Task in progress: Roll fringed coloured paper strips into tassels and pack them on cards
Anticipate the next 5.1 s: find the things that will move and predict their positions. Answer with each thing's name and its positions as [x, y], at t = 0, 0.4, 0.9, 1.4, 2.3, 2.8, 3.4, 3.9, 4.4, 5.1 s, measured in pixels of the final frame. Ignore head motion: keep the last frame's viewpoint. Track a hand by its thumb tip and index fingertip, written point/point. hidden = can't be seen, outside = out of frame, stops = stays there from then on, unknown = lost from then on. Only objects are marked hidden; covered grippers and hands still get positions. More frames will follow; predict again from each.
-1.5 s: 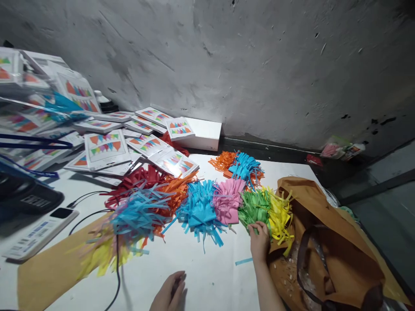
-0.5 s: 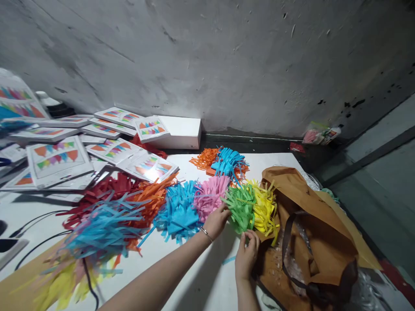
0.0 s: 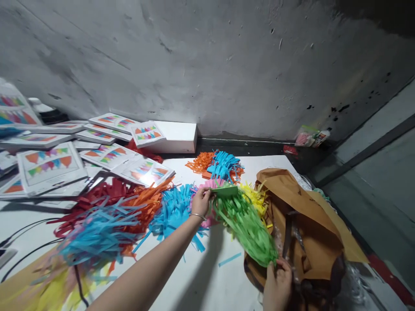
green fringed paper strip: [243, 222] [248, 268] outside outside outside outside outside outside outside outside
left hand: [212, 188]/[213, 190] [247, 294]/[255, 256] outside outside outside outside outside outside outside outside
right hand: [273, 262]/[276, 263] [261, 289]/[260, 284] outside outside outside outside outside outside outside outside

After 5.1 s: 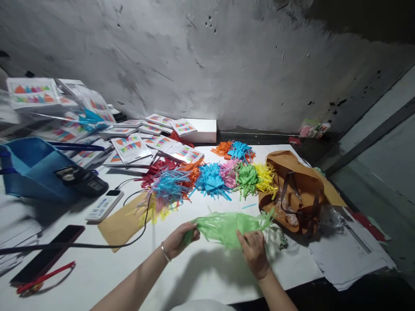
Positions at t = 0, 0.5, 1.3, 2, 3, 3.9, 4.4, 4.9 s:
green fringed paper strip: [226, 229] [219, 235] [215, 244] [213, 244] [210, 240] stops
left hand: [199, 225]/[197, 228] [207, 241]/[216, 231] [211, 262]/[215, 260] [210, 259]/[213, 258] [206, 236]/[203, 240] [203, 244]/[207, 246] [202, 236]/[201, 239] [205, 240]/[207, 242]
right hand: [248, 239]/[237, 229] [228, 246]/[221, 237] [217, 266]/[218, 254] [218, 255]/[212, 253] [214, 248]/[209, 245] [220, 244]/[217, 244] [225, 233]/[221, 232] [211, 244]/[212, 243]

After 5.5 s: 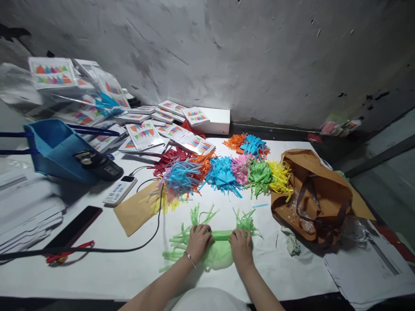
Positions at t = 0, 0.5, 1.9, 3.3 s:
green fringed paper strip: [221, 235] [222, 234] [223, 236] [256, 239]
left hand: [213, 236]/[212, 240] [216, 237]/[215, 240] [215, 233]/[216, 238] [254, 242]/[249, 246]
right hand: [232, 237]/[229, 239] [231, 233]/[229, 233] [235, 237]/[231, 240] [264, 250]/[254, 244]

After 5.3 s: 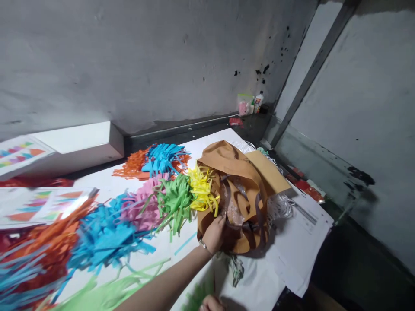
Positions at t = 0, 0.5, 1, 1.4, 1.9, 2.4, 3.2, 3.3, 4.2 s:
green fringed paper strip: [104, 295] [104, 295] [104, 295] [104, 295] [104, 295] [104, 295] outside outside outside
left hand: [226, 227]/[231, 226] outside/[178, 309] outside outside unknown

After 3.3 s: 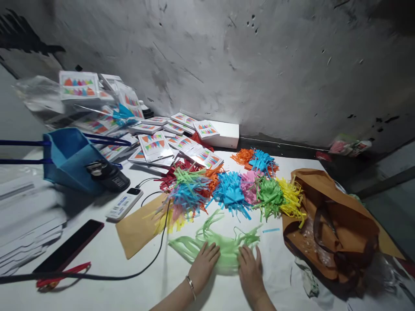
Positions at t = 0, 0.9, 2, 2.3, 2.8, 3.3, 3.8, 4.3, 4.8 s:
green fringed paper strip: [225, 252] [230, 259] [220, 253] [221, 253] [221, 252] [221, 257] [221, 260] stops
left hand: [209, 260]/[222, 253] [212, 277]/[225, 262] [212, 248]/[211, 251] [213, 246]/[211, 249] [213, 249]/[213, 246] [216, 264]/[221, 265] [215, 268]/[220, 269] [215, 269]/[219, 273] [214, 258]/[213, 263]
right hand: [242, 260]/[235, 257] [255, 286]/[252, 263] [233, 247]/[233, 252] [234, 245]/[234, 249] [227, 260]/[224, 261] [225, 270]/[223, 266] [229, 268]/[226, 270] [231, 270]/[227, 272] [237, 261]/[235, 265]

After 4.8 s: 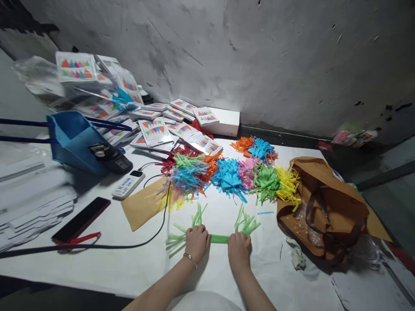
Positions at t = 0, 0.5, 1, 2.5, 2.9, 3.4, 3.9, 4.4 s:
green fringed paper strip: [219, 239] [216, 238] [216, 239] [212, 239] [219, 242] [220, 242] [219, 244] [227, 267]
left hand: [209, 234]/[208, 238] [209, 236]/[210, 234] [211, 239]/[214, 240] [209, 237]/[211, 240] [209, 237]/[211, 240] [214, 240]/[215, 245] [217, 244]/[218, 247] [238, 252]/[233, 253]
right hand: [231, 237]/[229, 241] [220, 242]/[217, 244] [217, 240]/[216, 242] [214, 239]/[214, 243] [230, 245]/[227, 247] [232, 240]/[229, 241] [224, 242]/[221, 246] [240, 255]/[233, 249]

